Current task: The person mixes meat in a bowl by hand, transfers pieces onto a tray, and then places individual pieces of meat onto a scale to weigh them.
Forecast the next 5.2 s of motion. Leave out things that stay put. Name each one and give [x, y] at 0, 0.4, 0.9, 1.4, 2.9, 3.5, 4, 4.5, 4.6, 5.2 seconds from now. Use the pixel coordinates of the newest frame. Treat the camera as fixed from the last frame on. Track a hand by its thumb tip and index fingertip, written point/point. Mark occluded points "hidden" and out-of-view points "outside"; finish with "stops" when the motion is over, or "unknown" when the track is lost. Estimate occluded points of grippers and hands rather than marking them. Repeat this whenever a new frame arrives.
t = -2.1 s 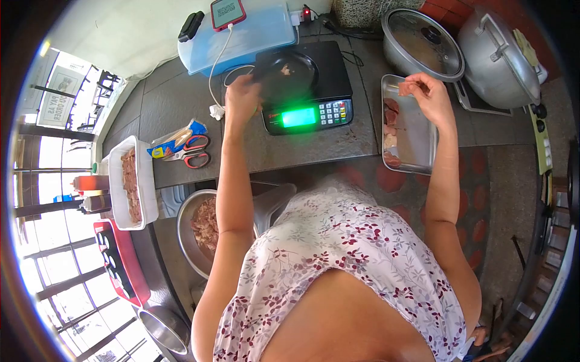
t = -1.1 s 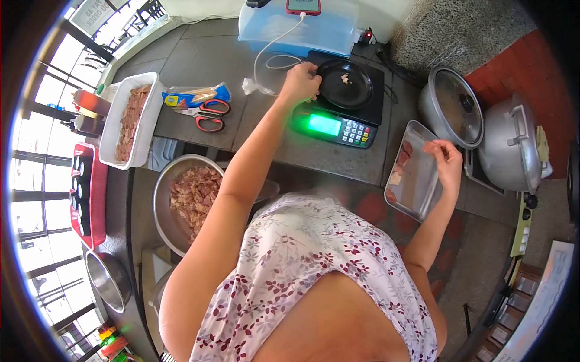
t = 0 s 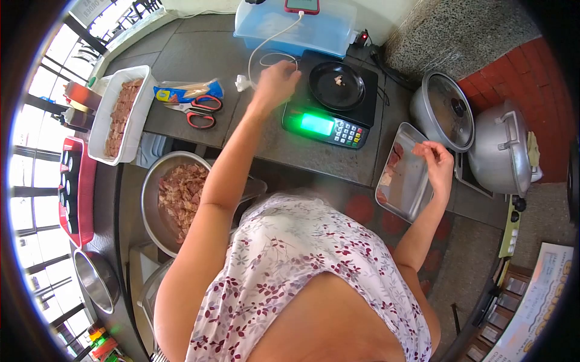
small black plate: [337, 86] [337, 86] [337, 86] [337, 86] [337, 86] [337, 86] [344, 74] [341, 83] stops
slice of raw meat: [419, 149] [415, 142] [397, 122] [338, 95] [338, 95] [367, 87] [433, 178] hidden hidden hidden
left hand: [297, 71]/[293, 64] [216, 114]/[216, 112] [196, 159]/[193, 157] [196, 159]/[194, 158] [255, 121]/[252, 117] [315, 76]/[311, 63] [318, 66]/[319, 55] [319, 72]/[318, 61] [318, 73]/[317, 62] [320, 72]/[317, 66]
right hand: [426, 144]/[424, 142] [420, 137]/[419, 134] [403, 117]/[402, 114] [367, 90]/[368, 83] [361, 86]/[363, 85] [369, 84]/[371, 80] [433, 174]/[436, 172] [412, 166]/[416, 158] [406, 159]/[410, 150] [419, 170]/[424, 162]

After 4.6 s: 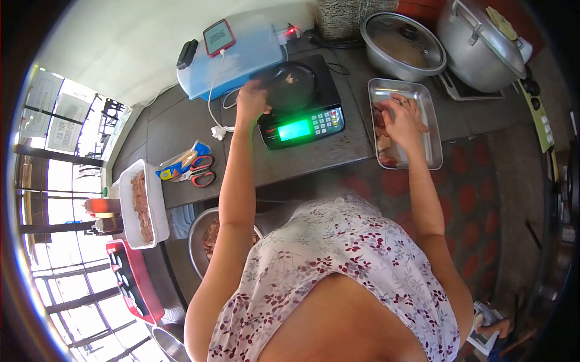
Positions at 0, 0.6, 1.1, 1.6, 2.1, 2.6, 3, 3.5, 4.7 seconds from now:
left hand: [265, 89]/[260, 81] [266, 88]/[263, 84] [266, 86]/[261, 84] [271, 81]/[268, 77] [268, 77]/[260, 71] [262, 89]/[255, 81] [255, 105]/[248, 96] [255, 106]/[251, 97] [256, 108]/[255, 101]
right hand: [386, 112]/[386, 102] [406, 115]/[407, 104] [422, 122]/[423, 112] [421, 121]/[423, 113] [413, 120]/[414, 111] [348, 110]/[342, 87] [337, 110]/[335, 85] [334, 107]/[334, 86] [332, 111]/[331, 89]

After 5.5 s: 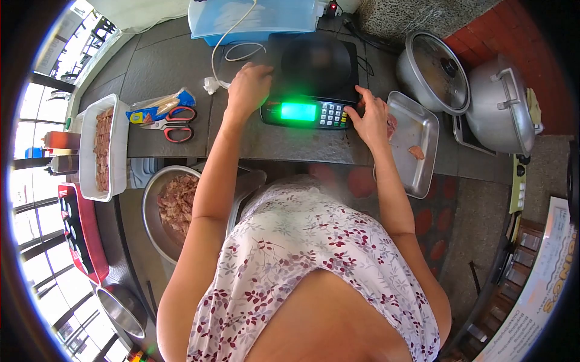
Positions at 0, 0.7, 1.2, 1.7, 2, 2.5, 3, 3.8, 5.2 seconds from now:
right hand: [348, 108]/[357, 86] [348, 107]/[357, 87] [350, 107]/[357, 87] [350, 114]/[357, 100] [347, 113]/[352, 104] [343, 110]/[351, 106] [343, 110]/[352, 112] stops

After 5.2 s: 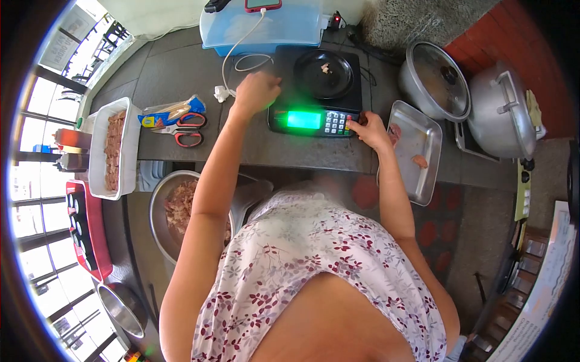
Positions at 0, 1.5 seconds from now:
left hand: [275, 84]/[277, 82] [267, 114]/[265, 111]
right hand: [347, 121]/[357, 122] [422, 157]/[422, 153]

